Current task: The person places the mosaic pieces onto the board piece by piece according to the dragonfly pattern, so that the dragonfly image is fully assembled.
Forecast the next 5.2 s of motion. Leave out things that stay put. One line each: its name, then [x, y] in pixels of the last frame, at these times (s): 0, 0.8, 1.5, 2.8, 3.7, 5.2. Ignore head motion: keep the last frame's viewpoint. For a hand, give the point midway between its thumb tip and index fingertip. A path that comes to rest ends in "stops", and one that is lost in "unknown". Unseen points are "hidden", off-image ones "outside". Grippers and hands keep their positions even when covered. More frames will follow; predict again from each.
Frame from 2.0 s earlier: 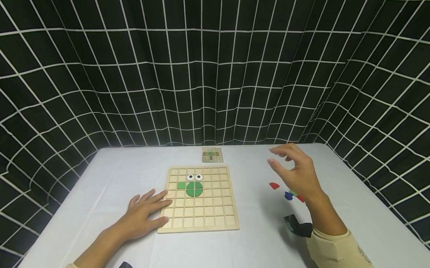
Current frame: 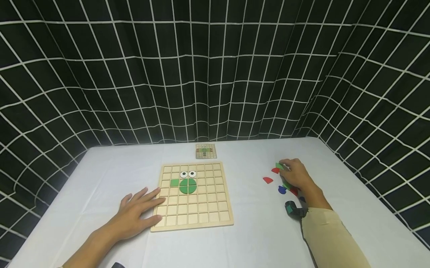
green square tile: [280, 166] [279, 169] [279, 161] [230, 162] [180, 176] [173, 191]
right hand: [285, 166] [286, 170] [287, 161] [236, 162] [185, 176] [178, 191]

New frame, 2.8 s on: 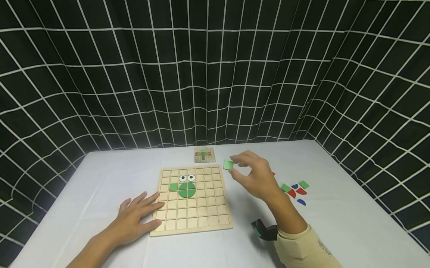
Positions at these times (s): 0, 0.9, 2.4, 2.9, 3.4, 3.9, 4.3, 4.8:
green square tile: [228, 165] [180, 179] [173, 195] stops
right hand: [234, 165] [185, 179] [177, 194] [175, 190] [189, 178] [223, 169] [256, 159] [272, 157]

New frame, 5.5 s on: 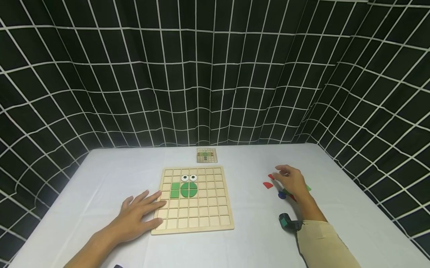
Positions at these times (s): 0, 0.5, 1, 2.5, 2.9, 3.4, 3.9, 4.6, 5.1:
red quarter-circle tile: [271, 176] [272, 176] [273, 177] [267, 163] [256, 159] [233, 159] [202, 164] [169, 174] [165, 181]
right hand: [279, 171] [279, 178] [280, 179] [272, 163] [261, 159] [238, 161] [206, 165] [174, 174] [169, 181]

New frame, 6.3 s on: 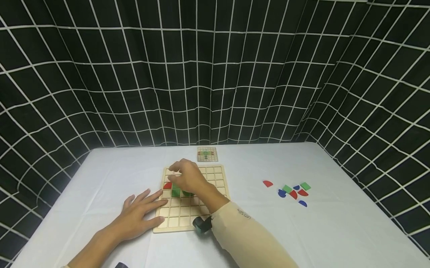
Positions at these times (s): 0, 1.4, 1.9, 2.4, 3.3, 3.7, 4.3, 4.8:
red quarter-circle tile: [268, 183] [268, 183] [268, 183] [268, 183] [268, 184] [267, 180] [250, 173] [225, 171]
right hand: [173, 174] [254, 169] [272, 167] [273, 178] [274, 186] [273, 182] [256, 175] [231, 173]

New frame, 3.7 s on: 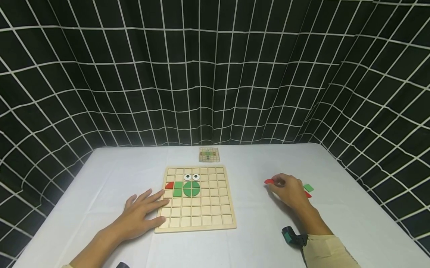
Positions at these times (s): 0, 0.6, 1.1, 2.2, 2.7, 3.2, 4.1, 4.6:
red quarter-circle tile: [269, 182] [252, 174] [227, 172] [173, 182] [167, 191] stops
right hand: [275, 183] [258, 176] [232, 174] [178, 183] [173, 192] [173, 194] [187, 177] [209, 182]

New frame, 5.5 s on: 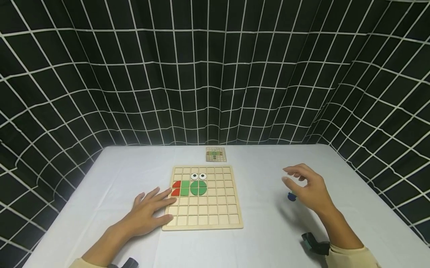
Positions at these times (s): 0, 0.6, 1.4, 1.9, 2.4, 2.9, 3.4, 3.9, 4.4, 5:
green square tile: [296, 193] [296, 193] [296, 193] [298, 188] [290, 181] [273, 174] [248, 168] [224, 167] [214, 169] [211, 183]
right hand: [288, 175] [304, 182] [303, 195] [305, 190] [297, 182] [280, 175] [253, 170] [228, 168] [218, 171] [216, 182]

